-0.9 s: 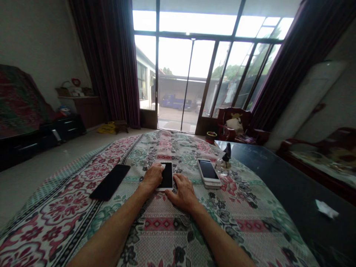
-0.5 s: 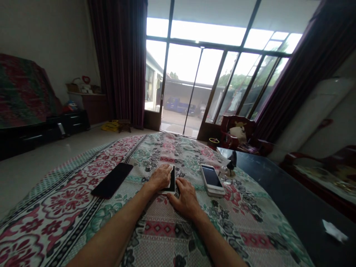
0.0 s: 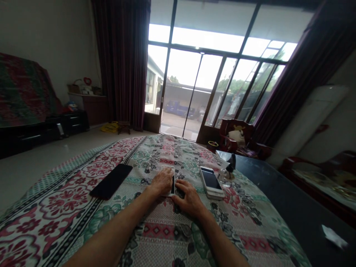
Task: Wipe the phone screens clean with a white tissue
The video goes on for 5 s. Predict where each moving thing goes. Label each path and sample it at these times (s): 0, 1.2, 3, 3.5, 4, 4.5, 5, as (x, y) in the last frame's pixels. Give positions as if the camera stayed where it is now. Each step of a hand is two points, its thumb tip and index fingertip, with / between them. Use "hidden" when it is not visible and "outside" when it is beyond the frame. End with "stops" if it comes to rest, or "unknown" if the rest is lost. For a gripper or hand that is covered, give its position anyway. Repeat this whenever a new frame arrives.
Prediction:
white tissue: (172, 172) (164, 171) (168, 170) (167, 185) (166, 173) (170, 169) (168, 187)
left hand: (171, 178)/(174, 174) (164, 174)/(167, 170) (166, 170)/(172, 171) (162, 192)/(174, 193) (163, 178)/(171, 181) (163, 172)/(174, 174) (160, 191)/(173, 196)
right hand: (174, 196)/(173, 185) (172, 197)/(174, 188) (178, 196)/(174, 188) (178, 195)/(174, 188) (178, 195)/(173, 188) (179, 196)/(174, 188) (181, 193)/(176, 185)

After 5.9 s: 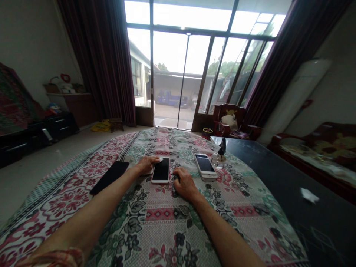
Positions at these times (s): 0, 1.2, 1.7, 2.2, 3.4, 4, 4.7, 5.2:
white tissue: (160, 160) (163, 177) (164, 162) (168, 162) (162, 158) (162, 170) (156, 179) (169, 169)
left hand: (153, 163)/(162, 162) (157, 184)/(166, 185) (158, 169)/(168, 167) (163, 166)/(172, 165) (158, 161)/(166, 157) (159, 173)/(168, 169) (155, 174)/(160, 168) (155, 170)/(155, 161)
right hand: (178, 180)/(172, 175) (178, 181)/(171, 175) (178, 181)/(171, 176) (178, 181)/(171, 176) (178, 180)/(172, 175) (178, 180)/(172, 175) (160, 185)/(158, 176) (175, 177)/(171, 168)

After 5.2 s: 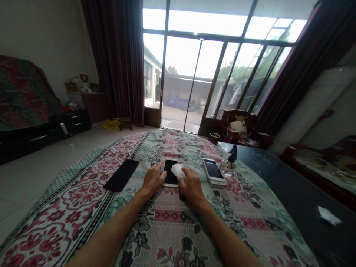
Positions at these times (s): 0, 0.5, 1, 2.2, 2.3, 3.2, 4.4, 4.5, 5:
white tissue: (178, 171) (183, 171) (184, 172) (168, 177) (163, 177) (174, 175) (164, 177) (163, 177) (168, 190)
white smartphone with black screen: (170, 173) (172, 172) (168, 177) (169, 180) stops
left hand: (164, 171)/(164, 162) (178, 183)/(166, 163) (161, 191)/(160, 176) (160, 192)/(162, 172) stops
right hand: (184, 180)/(180, 170) (185, 177)/(185, 171) (192, 180)/(187, 168) (171, 181)/(166, 175) (166, 180)/(162, 175) (178, 180)/(172, 175) (171, 179)/(162, 176) (169, 181)/(161, 179) (177, 195)/(166, 192)

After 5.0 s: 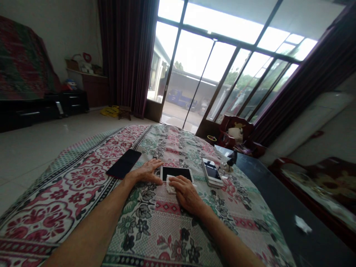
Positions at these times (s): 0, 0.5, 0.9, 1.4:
white tissue: (170, 184) (168, 174) (186, 173) (166, 176)
right hand: (178, 190)/(168, 185) (171, 179)/(166, 172) (188, 177)/(184, 170) (168, 183)/(162, 174)

